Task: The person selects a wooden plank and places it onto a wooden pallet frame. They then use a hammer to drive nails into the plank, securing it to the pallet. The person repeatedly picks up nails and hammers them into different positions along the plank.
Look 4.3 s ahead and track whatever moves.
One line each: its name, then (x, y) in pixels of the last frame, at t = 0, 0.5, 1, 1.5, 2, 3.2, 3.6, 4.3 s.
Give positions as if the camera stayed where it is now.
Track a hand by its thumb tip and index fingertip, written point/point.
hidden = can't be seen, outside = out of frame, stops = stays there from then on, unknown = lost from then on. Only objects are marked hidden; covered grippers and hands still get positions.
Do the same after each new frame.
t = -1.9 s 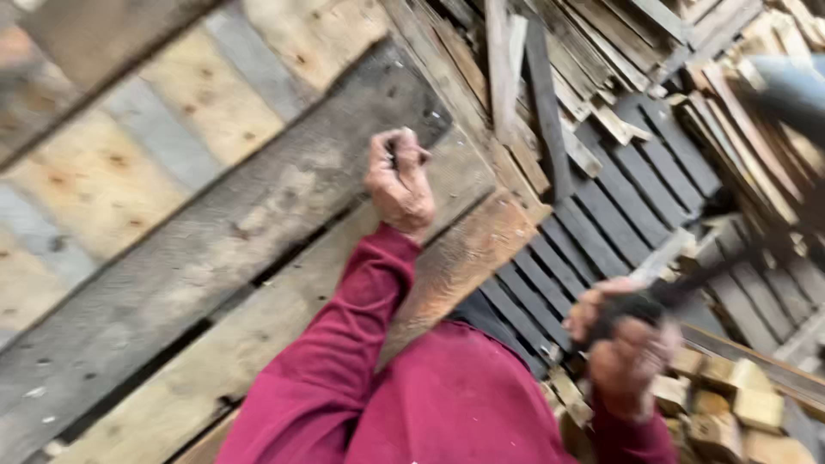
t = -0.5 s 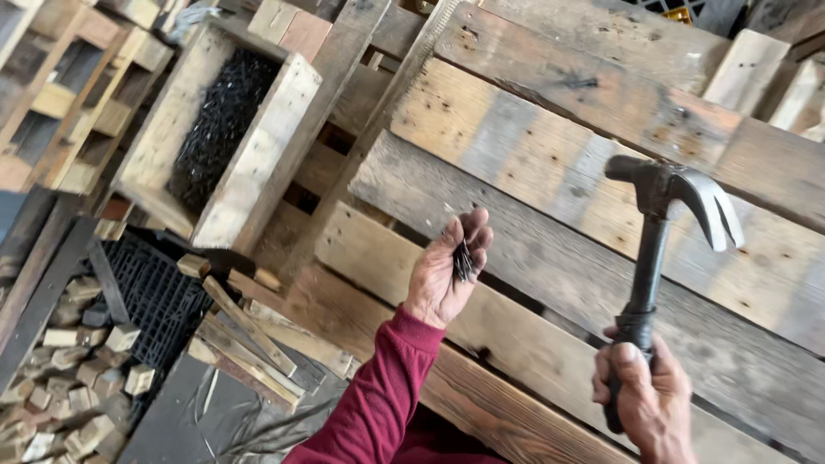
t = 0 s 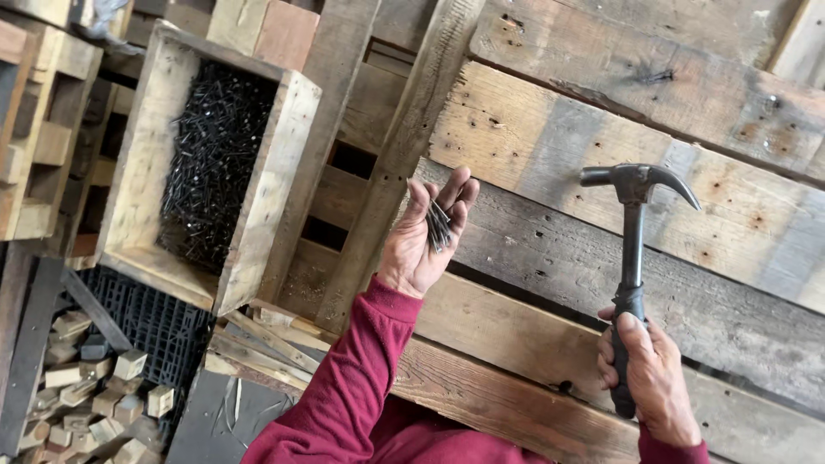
claw hammer with black grip: (632, 258) (576, 242) (573, 231) (551, 157) (553, 157) (567, 237) (548, 203) (663, 103)
handful of dark nails: (438, 226) (435, 148) (449, 88) (457, 89) (417, 93) (440, 87) (430, 84) hidden
left hand: (414, 189)/(429, 189) (434, 105)/(449, 106) (484, 74)/(482, 70) (492, 80)/(492, 68) (437, 70)/(441, 71) (471, 71)/(463, 91) (440, 54)/(435, 76) (432, 62)/(427, 75)
right hand: (624, 315)/(602, 316) (562, 304)/(562, 308) (568, 283)/(569, 299) (559, 223)/(557, 244) (568, 217)/(560, 242) (558, 290)/(546, 302) (539, 257)/(531, 271) (647, 218)/(616, 230)

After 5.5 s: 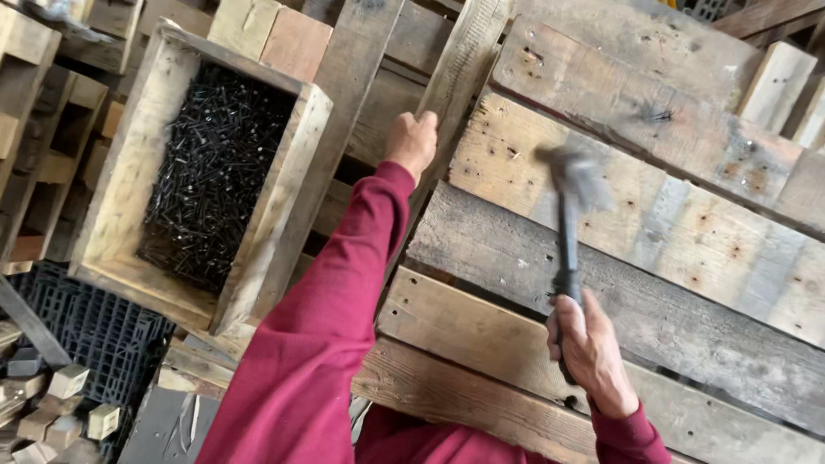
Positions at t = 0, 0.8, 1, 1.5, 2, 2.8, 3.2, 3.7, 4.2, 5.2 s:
claw hammer with black grip: (569, 242) (561, 259) (547, 256) (535, 218) (593, 193) (785, 303) (774, 272) (541, 294) (528, 312) (551, 278)
handful of dark nails: hidden (428, 184) (442, 151) (446, 152) (401, 150) (404, 165) (405, 172) (392, 234) (400, 198) (414, 196)
left hand: (435, 97)/(438, 127) (447, 168)/(453, 170) (476, 145)/(472, 137) (477, 147)/(477, 136) (399, 124)/(406, 132) (399, 122)/(397, 131) (386, 130)/(402, 135) (384, 196)/(392, 188) (427, 186)/(427, 184) (449, 191)/(445, 180)
right hand: (563, 294)/(552, 301) (567, 324)/(545, 326) (551, 312)/(537, 321) (550, 280)/(543, 293) (612, 268)/(591, 288) (710, 278)/(650, 267) (674, 288)/(641, 271) (540, 347)/(523, 349) (522, 368)/(514, 364) (539, 351)/(526, 326)

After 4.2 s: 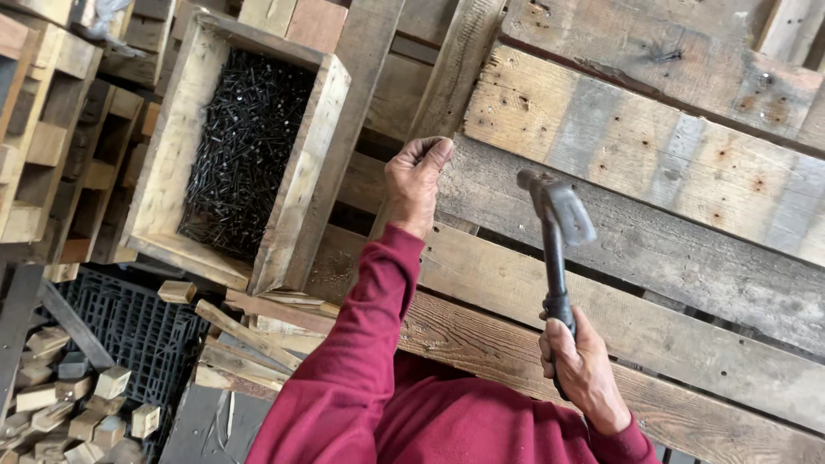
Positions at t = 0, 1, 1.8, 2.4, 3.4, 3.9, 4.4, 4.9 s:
claw hammer with black grip: (554, 264) (575, 216) (615, 210) (559, 246) (510, 272) (541, 248) (583, 195) (747, 184)
handful of dark nails: (420, 157) (433, 156) (437, 153) (440, 143) (424, 159) (438, 139) (438, 133) (413, 163)
left hand: (446, 143)/(445, 143) (468, 147)/(463, 137) (477, 148)/(471, 140) (467, 134)/(462, 146) (444, 147)/(438, 158) (465, 118)/(464, 127) (466, 110)/(465, 123) (456, 100)/(460, 120)
right hand: (551, 318)/(544, 318) (568, 286)/(554, 270) (576, 274)/(560, 259) (565, 299)/(553, 309) (530, 341)/(529, 348) (554, 305)/(547, 308) (600, 254)/(598, 266) (710, 248)/(678, 248)

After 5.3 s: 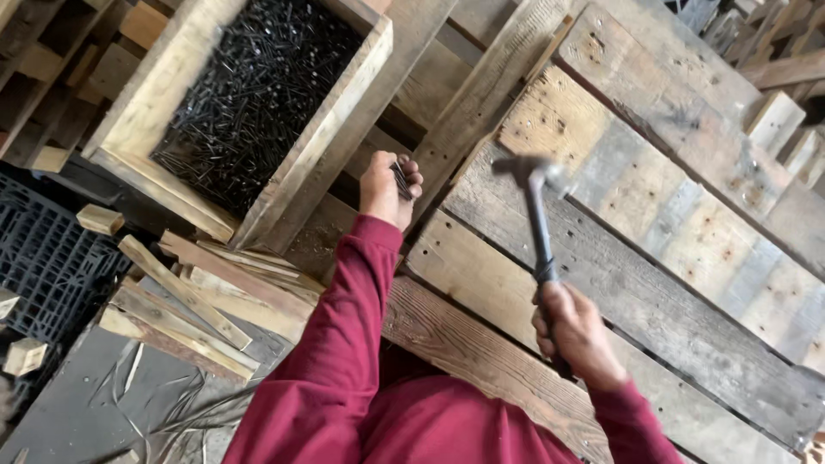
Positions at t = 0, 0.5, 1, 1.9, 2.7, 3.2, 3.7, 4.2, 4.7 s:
claw hammer with black grip: (539, 235) (549, 232) (549, 237) (535, 266) (773, 308) (781, 321) (812, 346) (600, 248) (522, 311)
handful of dark nails: (402, 180) (406, 198) (431, 217) (427, 191) (411, 189) (392, 174) (389, 181) (378, 208) (385, 258)
left hand: (394, 149)/(404, 157) (393, 164)/(408, 158) (438, 187)/(443, 187) (453, 183)/(450, 182) (425, 172)/(418, 152) (391, 157)/(397, 171) (386, 155)/(404, 176) (359, 173)/(381, 168) (376, 231)/(390, 221)
right hand: (549, 291)/(545, 303) (551, 280)/(544, 293) (566, 291)/(552, 300) (552, 322)/(537, 325) (655, 337)/(628, 308) (694, 331)/(625, 288) (726, 337)/(652, 305) (576, 290)/(570, 283) (529, 358)/(521, 354)

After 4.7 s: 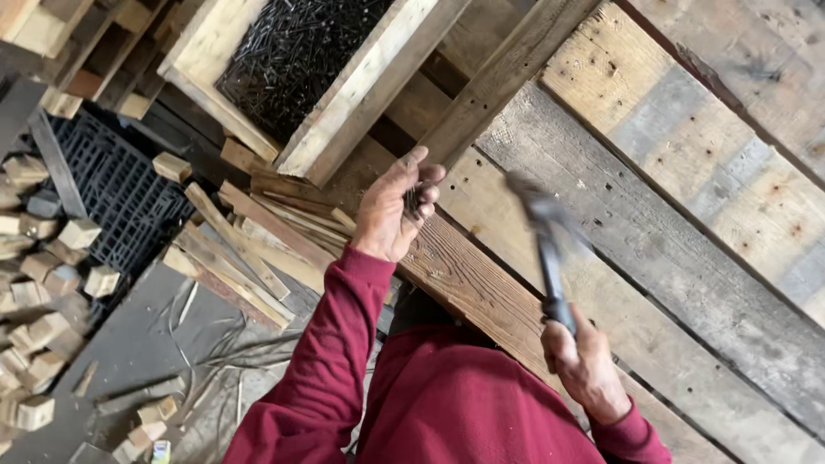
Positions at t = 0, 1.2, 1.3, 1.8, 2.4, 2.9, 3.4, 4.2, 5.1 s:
claw hammer with black grip: (549, 268) (535, 270) (561, 279) (714, 362) (546, 254) (628, 293) (655, 312) (687, 208) (594, 271)
handful of dark nails: (414, 197) (449, 172) (455, 173) (417, 169) (418, 191) (420, 188) (412, 188) (402, 188) (419, 232)
left hand: (408, 169)/(423, 160) (480, 175)/(477, 163) (483, 175)/(480, 164) (439, 159)/(439, 172) (442, 188)/(447, 182) (442, 183)/(447, 182) (436, 174)/(448, 175) (386, 166)/(403, 171) (404, 205)/(414, 206)
right hand: (550, 313)/(544, 313) (531, 332)/(520, 330) (540, 347)/(526, 323) (588, 373)/(582, 347) (548, 306)/(539, 300) (567, 301)/(561, 298) (569, 267)/(550, 267) (621, 309)/(601, 286) (578, 355)/(569, 328)

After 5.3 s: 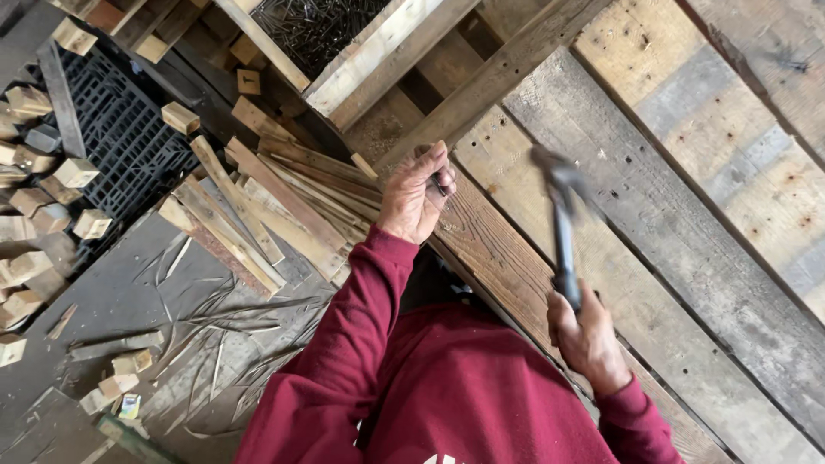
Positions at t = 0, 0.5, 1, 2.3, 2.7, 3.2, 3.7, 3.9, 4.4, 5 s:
claw hammer with black grip: (563, 242) (542, 238) (538, 224) hidden (810, 238) (540, 226) (575, 160) (558, 169) (552, 159) (550, 159)
handful of dark nails: (438, 184) (426, 151) (440, 154) (398, 130) (403, 137) (354, 71) (306, 5) (309, 7) (314, 12) (313, 0)
left hand: (435, 149)/(435, 156) (455, 149)/(454, 146) (470, 153)/(468, 147) (399, 110)/(395, 103) (397, 110)/(400, 104) (407, 122)/(414, 124) outside/(320, 7) (328, 23)/(308, 30) (332, 19)/(317, 26) outside
right hand: (553, 290)/(554, 290) (549, 289)/(545, 297) (542, 277)/(535, 279) outside/(802, 294) (784, 269)/(716, 271) (539, 264)/(537, 266) (557, 227)/(587, 219) (546, 227)/(579, 218) (543, 219)/(572, 211) (540, 221)/(570, 213)

